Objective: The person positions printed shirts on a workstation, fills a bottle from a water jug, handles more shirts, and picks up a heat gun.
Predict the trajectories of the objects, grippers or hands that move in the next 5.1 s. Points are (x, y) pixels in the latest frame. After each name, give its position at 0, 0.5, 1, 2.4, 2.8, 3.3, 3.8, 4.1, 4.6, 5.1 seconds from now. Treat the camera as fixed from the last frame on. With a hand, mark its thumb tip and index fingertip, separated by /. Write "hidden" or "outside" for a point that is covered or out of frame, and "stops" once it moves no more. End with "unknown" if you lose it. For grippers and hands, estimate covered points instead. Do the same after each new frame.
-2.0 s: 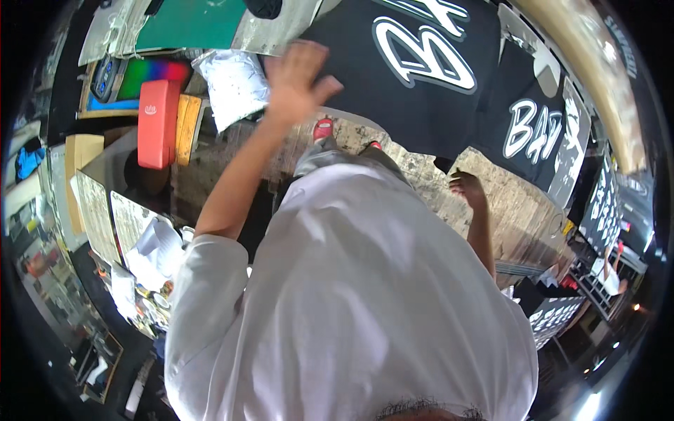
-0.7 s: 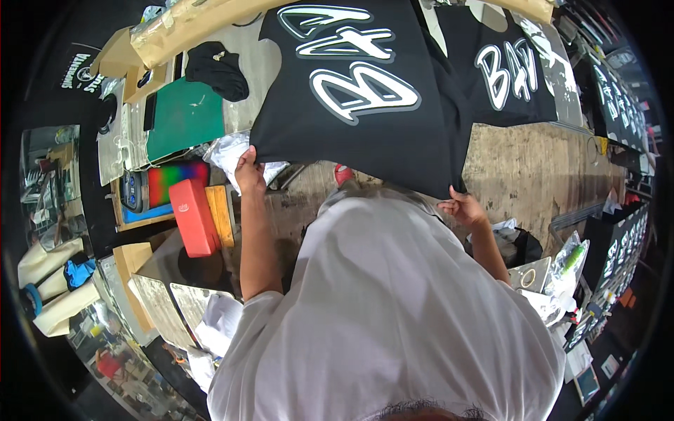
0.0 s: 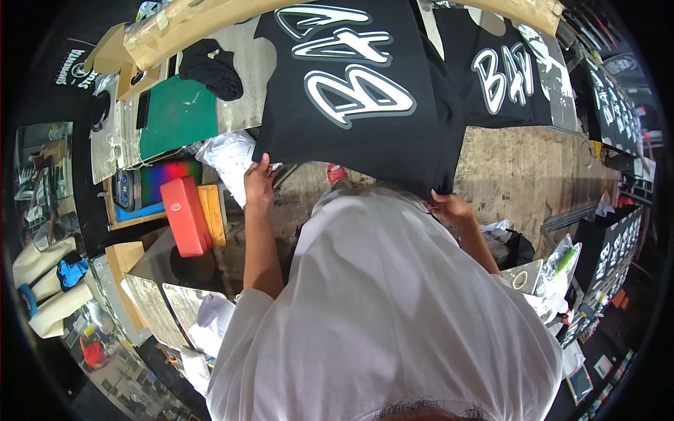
black shirt with white BAD print: (356, 80) (355, 81) (350, 79) (355, 77) (350, 73) (342, 73) (349, 79) (347, 85) (348, 76) (352, 83)
left hand: (266, 151)/(262, 160) (263, 150)/(260, 160) (285, 159)/(285, 164) (283, 166)/(282, 169) (292, 125)/(292, 120) (362, 143)/(334, 114) (364, 144)/(334, 116) (361, 145)/(331, 116) (332, 114)/(300, 90) (347, 125)/(336, 94)
right hand: (434, 186)/(425, 191) (422, 197)/(431, 202) (447, 169)/(450, 164) (444, 149)/(448, 144) (391, 126)/(395, 101) (334, 47)/(340, 22) (363, 3)/outside (350, 55)/(356, 29) (399, 114)/(416, 86) (396, 124)/(418, 97)

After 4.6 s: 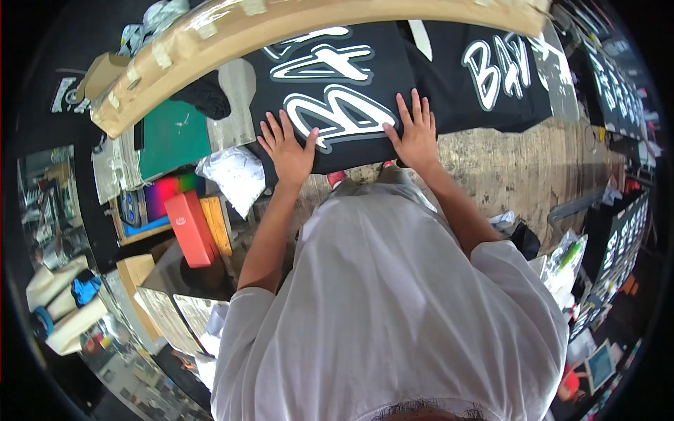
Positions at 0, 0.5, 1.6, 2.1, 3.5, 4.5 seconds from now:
red heat press top plate with handle: (290, 15) (290, 15) (298, 7) (311, 32) (320, 60) (290, 66)
left hand: (317, 129)/(283, 108) (334, 138)/(319, 107) unknown

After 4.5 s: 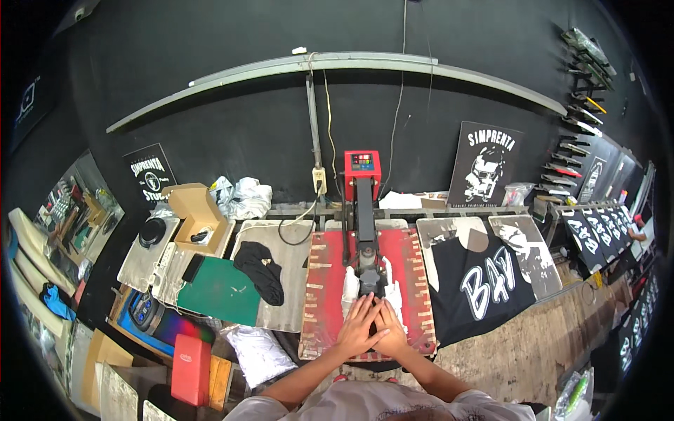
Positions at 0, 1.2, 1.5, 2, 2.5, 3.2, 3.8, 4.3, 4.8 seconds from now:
left hand: (387, 329)/(382, 301) (381, 320)/(374, 308) (378, 319)/(374, 316) (378, 317)/(374, 307) (382, 320)/(375, 308) (392, 318)/(373, 305) (391, 316)/(376, 305) (392, 317)/(374, 302) (391, 315)/(375, 294)

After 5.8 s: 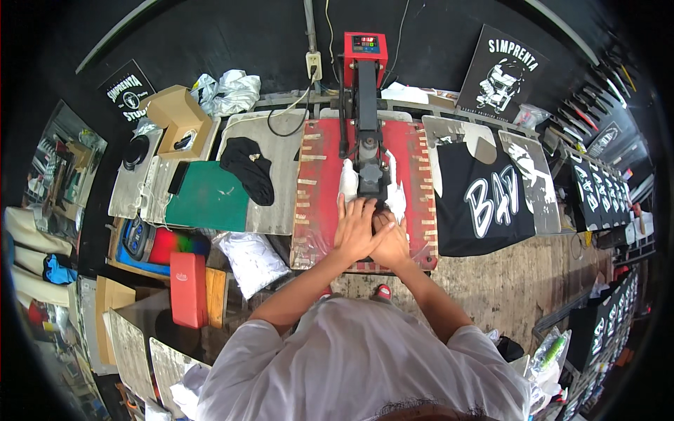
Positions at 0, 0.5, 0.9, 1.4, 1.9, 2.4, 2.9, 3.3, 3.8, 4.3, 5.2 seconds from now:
red heat press top plate with handle: (365, 188) (367, 189) (366, 188) (367, 189) (368, 189) (369, 192) (370, 194) (372, 191) (365, 193) (369, 198) (365, 203)
left hand: (392, 221)/(373, 196) (392, 222)/(372, 201) (393, 220)/(375, 198) (392, 221)/(375, 199) (384, 172)/(349, 149) (371, 165)/(357, 163) (371, 166)/(356, 165) (375, 169)/(358, 165) (377, 163)/(345, 156) (382, 163)/(353, 155) (362, 229)/(340, 201)
right hand: (366, 234)/(374, 215) (366, 234)/(374, 214) (364, 234)/(373, 213) (364, 235)/(374, 212) (364, 231)/(372, 214) (351, 247)/(368, 242) (349, 245)/(369, 244) (351, 251)/(369, 244) (362, 238)/(370, 241) (369, 235)/(379, 236) (375, 238)/(381, 239)

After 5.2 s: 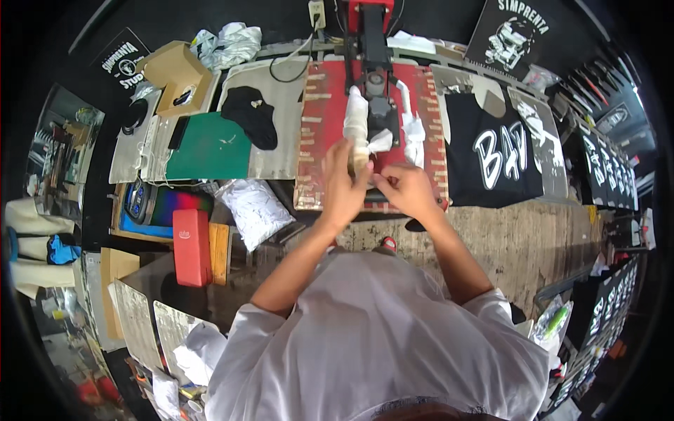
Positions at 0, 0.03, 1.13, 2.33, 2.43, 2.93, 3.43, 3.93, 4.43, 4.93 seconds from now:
black shirt with white BAD print: hidden hidden (389, 169) (389, 169) (389, 169) (389, 169) (389, 169) (389, 169) (382, 148) (386, 153)
red heat press top plate with handle: (371, 132) (370, 132) (420, 151) (371, 69) stops
left hand: (369, 162)/(345, 134) (369, 168)/(349, 141) (398, 338)/(372, 307) (379, 218)/(366, 195) (370, 216)/(358, 178) (358, 210)/(334, 163) (359, 210)/(332, 162) (360, 210)/(332, 163) (307, 192)/(300, 188) (282, 189)/(291, 184)
right hand: (382, 172)/(389, 173) (386, 169)/(392, 170) (408, 340)/(419, 305) (377, 232)/(389, 191) (376, 226)/(393, 179) (387, 209)/(415, 166) unknown

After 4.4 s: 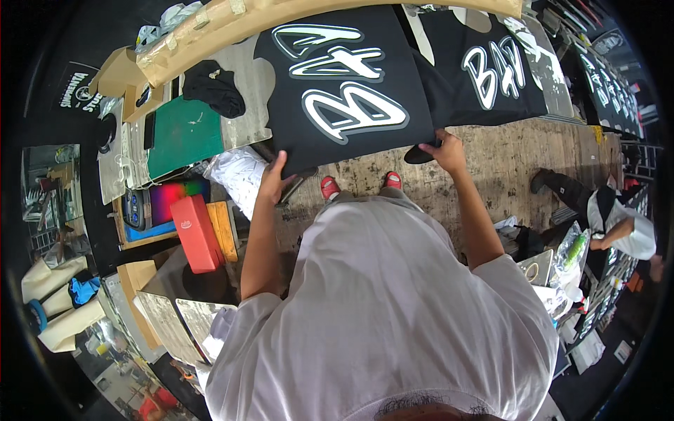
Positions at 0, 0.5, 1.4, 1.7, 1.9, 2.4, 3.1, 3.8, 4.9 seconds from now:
black shirt with white BAD print: (348, 82) (345, 87) (347, 102) (351, 112) (343, 120) (306, 145) (347, 191) (436, 347) (327, 381)
left hand: (285, 148)/(279, 145) (256, 153)/(264, 144) (243, 172)/(252, 144) (276, 197)/(269, 186) (288, 206)/(276, 206) (295, 201)/(295, 196) (331, 210)/(333, 212) (403, 294)/(400, 291) (392, 277)/(379, 286)
right hand: (422, 146)/(436, 128) (446, 135)/(446, 127) (465, 148)/(464, 141) (459, 192)/(455, 183) (434, 181)/(432, 172) (324, 50)/(335, 39) (318, 112)/(312, 107) (308, 268)/(300, 271) (225, 333)/(230, 345)

